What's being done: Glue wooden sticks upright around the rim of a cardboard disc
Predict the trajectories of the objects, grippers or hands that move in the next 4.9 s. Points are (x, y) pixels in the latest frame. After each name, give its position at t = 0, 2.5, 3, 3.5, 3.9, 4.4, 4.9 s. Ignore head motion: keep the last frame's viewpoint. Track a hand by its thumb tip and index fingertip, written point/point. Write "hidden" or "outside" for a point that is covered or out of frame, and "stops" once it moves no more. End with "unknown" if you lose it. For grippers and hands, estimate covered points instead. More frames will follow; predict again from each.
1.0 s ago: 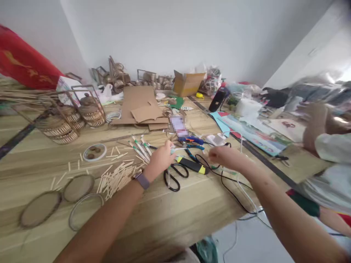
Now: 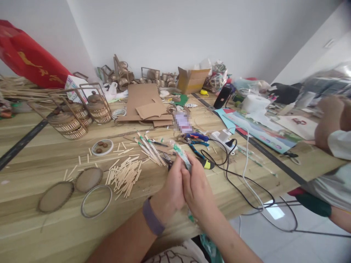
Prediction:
blue hot glue gun: (196, 137) hidden hidden (171, 164) (167, 160) (171, 156) (158, 161)
cardboard disc with corrugated rim: (89, 179) (89, 179) (89, 179) (89, 179) (92, 175) (111, 166) (138, 176)

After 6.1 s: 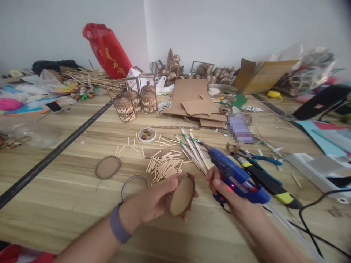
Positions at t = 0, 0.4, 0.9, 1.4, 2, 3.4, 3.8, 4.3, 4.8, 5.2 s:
blue hot glue gun: (236, 176) (221, 184) (218, 184) (218, 184) (217, 185) (218, 188) (227, 182) (229, 181) (224, 183) (224, 188)
cardboard disc with corrugated rim: (181, 195) (174, 178) (176, 181) (176, 182) (176, 182) (177, 183) (180, 189) (185, 198) (185, 201) (183, 204)
left hand: (177, 179)/(194, 179) (171, 166)/(181, 163) (173, 169)/(181, 162) (172, 169)/(180, 162) (173, 169)/(181, 163) (173, 169)/(181, 164) (179, 179)/(186, 168) (186, 183)/(202, 195) (185, 182)/(202, 200) (186, 183)/(203, 203)
right hand: (210, 179)/(211, 182) (201, 186)/(207, 194) (201, 186)/(206, 193) (201, 185)/(203, 190) (201, 185)/(211, 196) (199, 186)/(204, 195) (205, 178)/(208, 183) (200, 183)/(206, 185) (197, 187)/(202, 187) (198, 195)/(204, 194)

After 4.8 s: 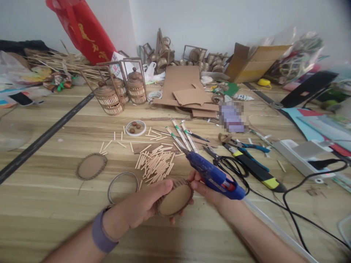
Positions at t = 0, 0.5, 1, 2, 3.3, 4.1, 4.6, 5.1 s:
blue hot glue gun: (216, 176) (215, 181) (212, 183) (217, 173) (206, 188) (202, 190) stops
cardboard disc with corrugated rim: (175, 198) (174, 201) (173, 202) (177, 186) (161, 182) stops
left hand: (174, 179)/(194, 196) (176, 180)/(194, 198) (179, 185)/(194, 200) (169, 173)/(169, 161) (160, 163)/(169, 158) stops
right hand: (188, 181)/(194, 180) (190, 190)/(196, 188) (187, 195)/(195, 191) (190, 180)/(199, 178) (189, 187)/(201, 196) stops

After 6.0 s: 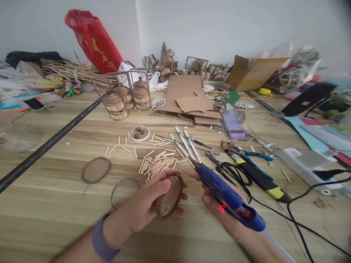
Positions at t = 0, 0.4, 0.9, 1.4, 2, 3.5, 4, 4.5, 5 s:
blue hot glue gun: (228, 197) (224, 197) (223, 198) (223, 197) (213, 192) (219, 164) (222, 162) (221, 162) (215, 166)
cardboard disc with corrugated rim: (170, 197) (173, 201) (173, 205) (175, 195) (178, 195) (178, 188) (176, 216) (172, 184) (173, 184)
pile of short wooden sticks: (159, 164) (159, 164) (159, 164) (159, 164) (159, 164) (159, 164) (159, 164) (155, 162) (151, 161)
left hand: (172, 180)/(181, 174) (174, 183)/(189, 183) (177, 188)/(188, 184) (183, 200)/(188, 181) (188, 209)/(187, 181) (173, 201)/(184, 184) (177, 244)/(188, 203) (170, 199)/(181, 181) (174, 202)/(181, 172)
right hand: (199, 192)/(202, 196) (196, 198)/(189, 184) (193, 201)/(186, 188) (196, 202)/(187, 187) (186, 197)/(192, 192) (202, 171)/(203, 171) (202, 168)/(207, 169) (203, 166)/(206, 168) (199, 172)/(203, 173)

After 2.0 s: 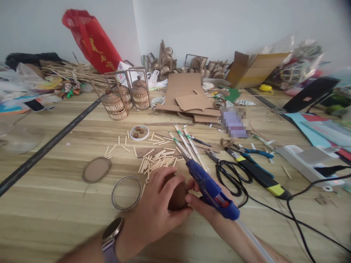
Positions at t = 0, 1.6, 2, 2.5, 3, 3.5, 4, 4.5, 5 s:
blue hot glue gun: (212, 190) (218, 162) (221, 160) (220, 160) (214, 164) (185, 187) (184, 186) (184, 183) (216, 165)
cardboard disc with corrugated rim: (178, 194) (177, 186) (175, 214) (172, 183) (173, 183) (172, 182) (171, 183) (172, 181) (173, 180)
pile of short wooden sticks: (159, 161) (159, 161) (159, 161) (155, 161) (148, 160) stops
left hand: (188, 207)/(186, 180) (173, 199)/(183, 182) (176, 241)/(187, 201) (170, 197)/(181, 179) (174, 200)/(180, 170) (176, 198)/(179, 173) (177, 195)/(178, 172) (181, 194)/(180, 173) (177, 191)/(178, 167)
right hand: (185, 195)/(192, 190) (201, 169)/(203, 169) (201, 166)/(206, 167) (202, 164)/(205, 166) (198, 171)/(202, 171) (184, 193)/(187, 190) (186, 193)/(187, 190) (185, 190)/(186, 188) (203, 171)/(205, 169)

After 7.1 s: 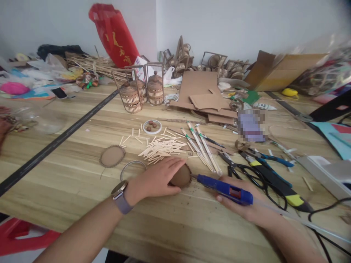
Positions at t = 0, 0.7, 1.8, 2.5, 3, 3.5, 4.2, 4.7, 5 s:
blue hot glue gun: (226, 190) (218, 196) (217, 193) (221, 192) (217, 194) (215, 194) stops
cardboard disc with corrugated rim: (180, 175) (178, 170) (179, 169) stops
left hand: (179, 188)/(189, 161) (177, 181)/(185, 157) (178, 180)/(184, 156) (178, 182)/(182, 176) stops
right hand: (216, 193)/(222, 199) (210, 199)/(220, 206) (208, 196)/(220, 204) (211, 196)/(224, 203) (209, 198)/(218, 204) (207, 198)/(214, 202) (206, 198)/(212, 202) stops

